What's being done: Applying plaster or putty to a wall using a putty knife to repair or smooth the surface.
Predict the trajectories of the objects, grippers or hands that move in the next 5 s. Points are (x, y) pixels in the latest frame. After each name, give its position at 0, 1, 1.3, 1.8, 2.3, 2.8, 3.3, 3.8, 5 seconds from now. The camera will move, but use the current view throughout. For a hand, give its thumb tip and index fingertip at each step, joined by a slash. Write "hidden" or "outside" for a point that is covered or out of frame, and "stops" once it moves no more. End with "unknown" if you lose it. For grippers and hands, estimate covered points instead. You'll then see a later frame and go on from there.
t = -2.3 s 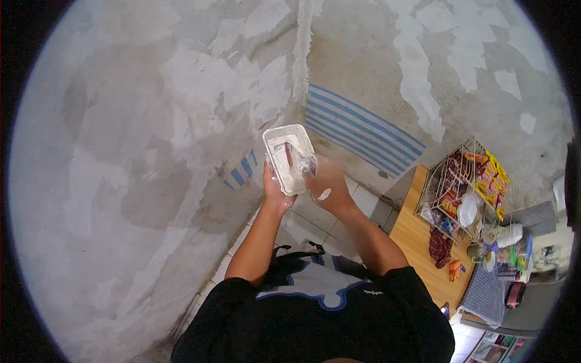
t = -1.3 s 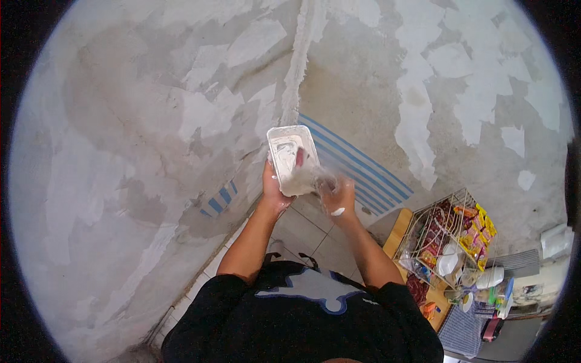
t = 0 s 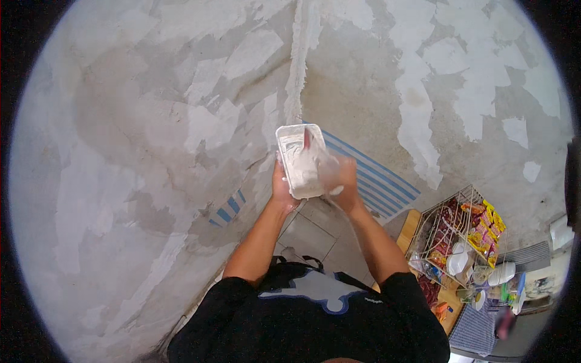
white plastic putty tub: (302, 162) (298, 153) (292, 147) (294, 138) (289, 126) (289, 125) (285, 127) (279, 130) (280, 136)
wide putty knife: (319, 155) (308, 130) (307, 137) (303, 114) (305, 112) (293, 102) (295, 121) (297, 125) (291, 127)
left hand: (279, 156)/(302, 148) (274, 148)/(296, 139) (269, 142)/(292, 134) (270, 132)/(290, 125) (267, 123)/(286, 111) (267, 124)/(283, 112) (267, 128)/(283, 114) (259, 133)/(275, 119) (259, 137)/(274, 124)
right hand: (318, 167)/(320, 160) (311, 140)/(316, 131) (312, 144)/(312, 133) (308, 124)/(307, 118) (308, 119)/(307, 111) (299, 109)/(296, 104) (304, 120)/(303, 115) (303, 128)/(301, 119) (299, 132)/(297, 128)

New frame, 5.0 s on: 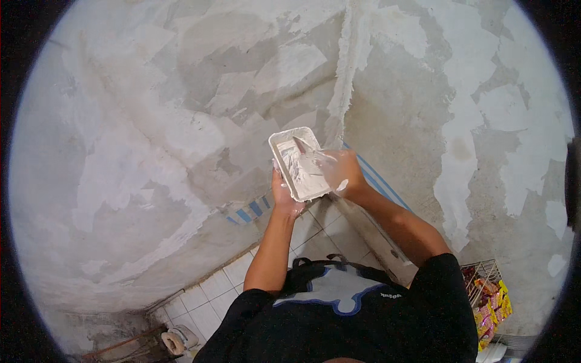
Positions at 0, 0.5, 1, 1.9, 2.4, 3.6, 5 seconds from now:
wide putty knife: (313, 158) (320, 153) (323, 150) (317, 139) (307, 151) (314, 146) (319, 157)
left hand: (277, 161)/(297, 150) (276, 155)/(296, 142) (274, 154)/(294, 141) (285, 162)/(306, 150) (284, 162)/(304, 152) (285, 158)/(305, 147) (285, 171)/(303, 156)
right hand: (320, 165)/(319, 159) (324, 160)/(325, 157) (330, 157)/(333, 152) (320, 155)/(325, 151) (313, 159)/(320, 154) (324, 155)/(325, 149) (316, 166)/(319, 172)

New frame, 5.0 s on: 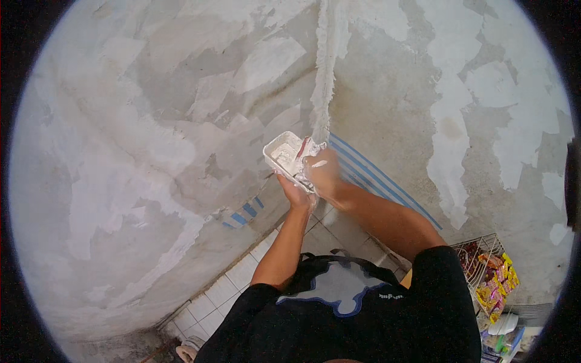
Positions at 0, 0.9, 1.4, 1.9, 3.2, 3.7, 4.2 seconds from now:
white plastic putty tub: (292, 162) (307, 163) (305, 153) (308, 151) (308, 146) (326, 154) (322, 154)
wide putty knife: (309, 151) (307, 128) (325, 140) (324, 135) (342, 144) (338, 129) (317, 140)
left hand: (276, 170)/(292, 152) (282, 160)/(304, 147) (280, 155)/(299, 140) (283, 151)/(302, 136) (285, 146)/(305, 131) (302, 150)/(324, 139) (302, 149)/(321, 140)
right hand: (307, 161)/(310, 166) (315, 135)/(306, 125) (338, 147)/(329, 141) (333, 145)/(335, 140) (347, 154)/(348, 150) (342, 137)/(348, 133) (324, 149)/(327, 141)

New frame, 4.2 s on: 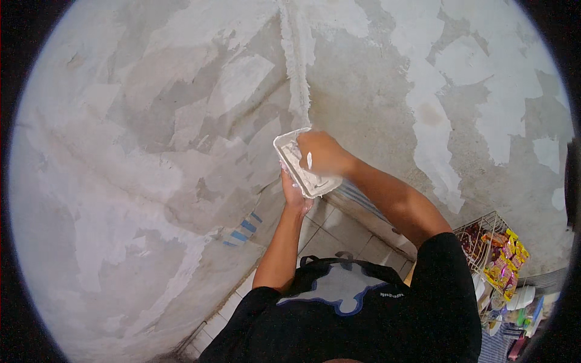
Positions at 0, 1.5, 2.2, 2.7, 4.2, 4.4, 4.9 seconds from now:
white plastic putty tub: (306, 163) (289, 167) (304, 170) (304, 169) (302, 167) (303, 170) (299, 174)
wide putty knife: (298, 151) (289, 166) (292, 150) (309, 148) (303, 152) (313, 152) (328, 170)
left hand: (285, 161)/(303, 149) (267, 168)/(287, 151) (278, 168)/(298, 154) (277, 166)/(299, 152) (277, 165)/(296, 152) (277, 168)/(299, 155) (275, 173)/(296, 157)
right hand: (305, 158)/(308, 150) (299, 173)/(304, 166) (302, 160)/(304, 151) (322, 156)/(325, 149) (321, 162)/(321, 152) (320, 159)/(322, 149) (326, 182)/(334, 178)

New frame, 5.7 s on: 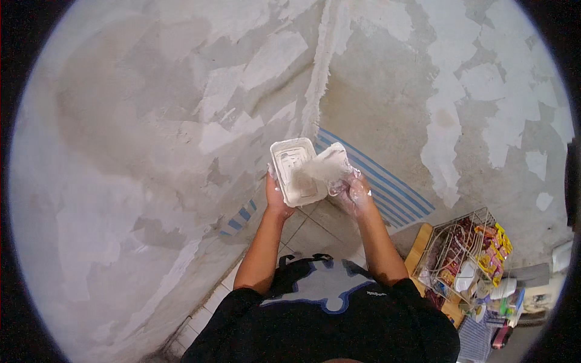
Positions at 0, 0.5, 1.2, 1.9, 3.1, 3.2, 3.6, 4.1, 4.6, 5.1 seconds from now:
white plastic putty tub: (298, 172) (306, 178) (296, 191) (290, 209) stops
wide putty knife: (333, 169) (339, 169) (323, 173) (304, 157) (313, 158) (312, 152) (298, 160) (311, 149) (313, 164) (309, 156)
left hand: (272, 166)/(292, 157) (285, 174)/(302, 169) (284, 189)/(292, 188) (278, 205)/(286, 206) (276, 204)/(285, 204) (276, 204)/(286, 205) (276, 206)/(285, 206) (278, 202)/(287, 203) (279, 203)/(288, 204) (276, 206)/(285, 208)
right hand: (342, 172)/(337, 164) (345, 178)/(341, 172) (326, 180)/(324, 176) (301, 162)/(305, 155) (308, 161)/(313, 158) (308, 157)/(312, 153) (300, 165)/(301, 160) (309, 152)/(312, 148) (310, 168)/(313, 164) (305, 161)/(310, 157)

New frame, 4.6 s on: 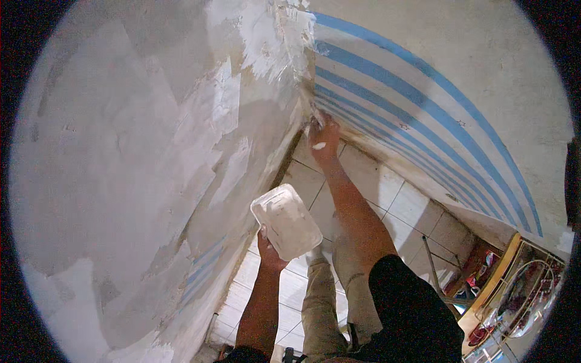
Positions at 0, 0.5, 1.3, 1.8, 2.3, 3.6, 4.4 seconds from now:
white plastic putty tub: (286, 222) (284, 225) (290, 215) (273, 224) (282, 217) (276, 228) outside
wide putty knife: (316, 112) (303, 96) (318, 107) (286, 111) (303, 126) (314, 149) (465, 338)
left hand: (261, 226)/(282, 213) (258, 229)/(278, 218) (264, 217)/(284, 207) (260, 223)/(277, 213) (261, 217)/(278, 209) (251, 236)/(272, 219) outside
right hand: (310, 123)/(315, 111) (295, 109)/(305, 97) (325, 114)/(328, 103) (298, 120)/(300, 111) (307, 122)/(313, 115) (330, 153)/(331, 144) (461, 355)/(476, 327)

